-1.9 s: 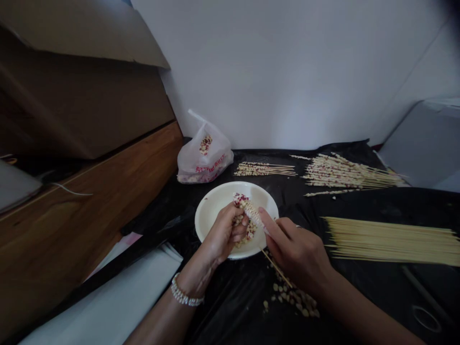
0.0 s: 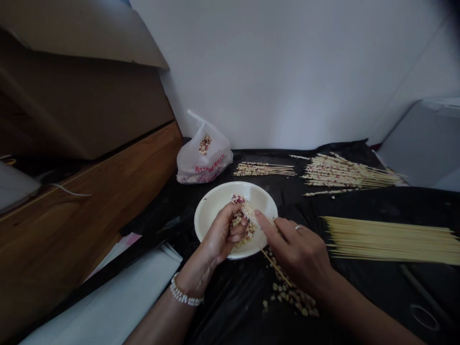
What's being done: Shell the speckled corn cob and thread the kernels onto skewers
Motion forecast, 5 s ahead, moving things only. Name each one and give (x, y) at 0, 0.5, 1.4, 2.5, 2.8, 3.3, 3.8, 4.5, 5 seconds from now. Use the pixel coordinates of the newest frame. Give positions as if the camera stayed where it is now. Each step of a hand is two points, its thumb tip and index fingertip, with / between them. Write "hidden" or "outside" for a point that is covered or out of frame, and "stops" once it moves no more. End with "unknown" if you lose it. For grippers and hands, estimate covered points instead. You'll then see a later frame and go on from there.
left hand: (243, 206)/(242, 218) (243, 213)/(241, 214) (241, 207)/(241, 217) (240, 207)/(242, 216) (244, 219)/(241, 215) (241, 209)/(241, 215) stops

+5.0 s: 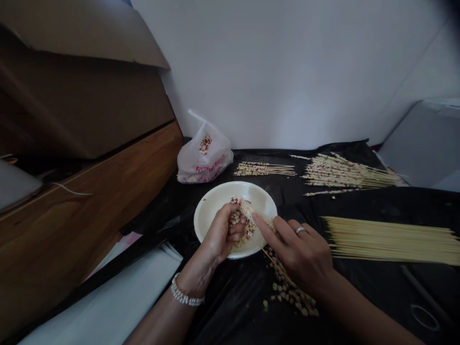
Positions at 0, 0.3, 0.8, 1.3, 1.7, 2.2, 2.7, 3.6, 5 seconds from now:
left hand: (241, 207)/(241, 214) (244, 219)/(238, 213) (243, 217)/(234, 215) (239, 207)/(236, 211) (243, 210)/(237, 209) (239, 205)/(236, 208) (239, 208)/(239, 208) (237, 204)/(239, 203) (247, 200)/(241, 205)
right hand: (273, 233)/(256, 215) (272, 233)/(255, 215) (271, 234)/(254, 215) (265, 232)/(257, 211) (268, 230)/(261, 211) (271, 232)/(258, 214) (267, 232)/(259, 213) (269, 230)/(266, 212) (267, 232)/(262, 210)

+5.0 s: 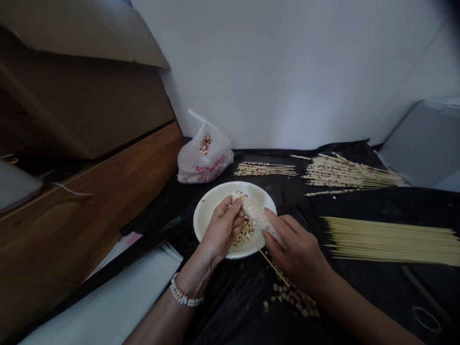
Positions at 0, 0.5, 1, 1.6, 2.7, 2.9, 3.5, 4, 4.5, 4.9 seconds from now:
left hand: (248, 200)/(241, 205) (244, 208)/(240, 208) (241, 213)/(239, 206) (243, 205)/(245, 201) (242, 212)/(240, 209) (238, 204)/(244, 203) (236, 205)/(237, 207) (243, 209)/(239, 209) (239, 206)/(241, 206) (242, 216)/(244, 205)
right hand: (267, 232)/(262, 210) (268, 233)/(261, 214) (268, 230)/(264, 209) (268, 231)/(262, 208) (271, 229)/(261, 210) (276, 230)/(261, 212) (274, 230)/(257, 213) stops

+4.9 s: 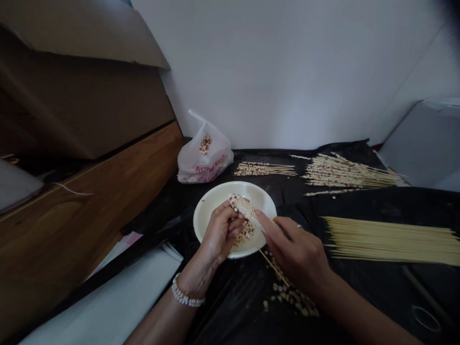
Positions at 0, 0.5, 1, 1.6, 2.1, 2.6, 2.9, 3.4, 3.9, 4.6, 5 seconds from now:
speckled corn cob: (256, 219) (258, 219) (256, 220) (257, 220) (256, 220) (262, 219) (262, 217) (259, 220) (260, 220) (313, 181) (364, 173)
left hand: (242, 216)/(244, 205) (237, 205)/(238, 208) (236, 205)/(239, 204) (239, 201)/(237, 207) (239, 210)/(238, 210) (242, 214)/(238, 207) (241, 206)/(237, 207) (241, 207)/(237, 208) (240, 206)/(237, 206) (225, 201)/(233, 195) (229, 185)/(246, 191)
right hand: (271, 231)/(257, 215) (270, 231)/(262, 213) (272, 234)/(259, 218) (270, 234)/(259, 218) (272, 236)/(256, 221) (267, 230)/(259, 210) (268, 230)/(262, 209) (266, 234)/(257, 212) (266, 234)/(258, 212) (309, 188)/(304, 179) (353, 181)/(356, 167)

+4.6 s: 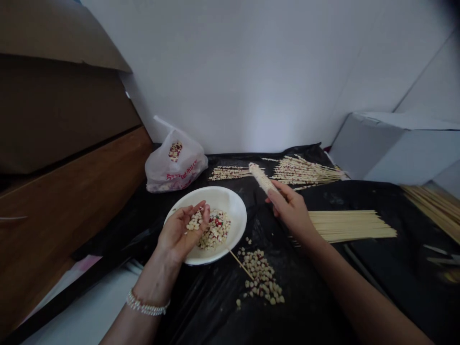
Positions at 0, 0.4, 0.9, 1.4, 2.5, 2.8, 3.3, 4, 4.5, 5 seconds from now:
speckled corn cob: (267, 185) (305, 174) (377, 177) (381, 200) stops
bamboo skewer partly threaded with kernels: (231, 252) (231, 252) (231, 252) (231, 252) (231, 252) (233, 240) (248, 206) (244, 203) (240, 212) (236, 202)
left hand: (195, 209)/(203, 202) (196, 193)/(215, 198) (207, 198)/(220, 203) (218, 209)/(217, 199) (220, 230)/(229, 231) (225, 226)/(235, 223) (217, 221)/(221, 213) (212, 233)/(215, 228) (201, 223)/(211, 221) (208, 241)/(215, 231)
right hand: (270, 190)/(267, 182) (305, 180)/(308, 168) (357, 187)/(361, 177) (321, 204)/(317, 201) (257, 210)/(258, 222) (228, 260)/(236, 267) (247, 224)/(245, 230) (246, 219)/(240, 220) (240, 224)/(240, 239) (240, 214)/(244, 227)

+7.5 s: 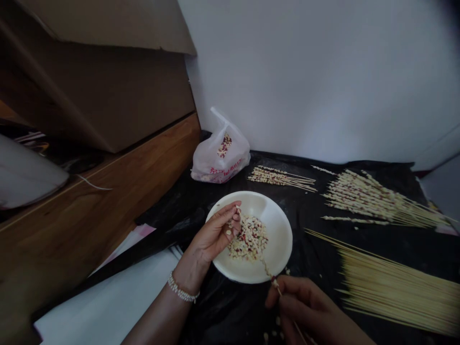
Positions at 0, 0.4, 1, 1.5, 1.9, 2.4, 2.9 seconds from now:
left hand: (238, 212)/(239, 204) (236, 208)/(237, 203) (237, 210)/(236, 204) (238, 210)/(236, 205) (239, 211)/(238, 204) (241, 213)/(237, 213) (242, 215)/(238, 214)
right hand: (273, 296)/(266, 305) (272, 296)/(266, 306) (273, 293)/(266, 306) (272, 295)/(266, 307) (272, 290)/(265, 304) (268, 287)/(262, 303) (267, 285)/(257, 298)

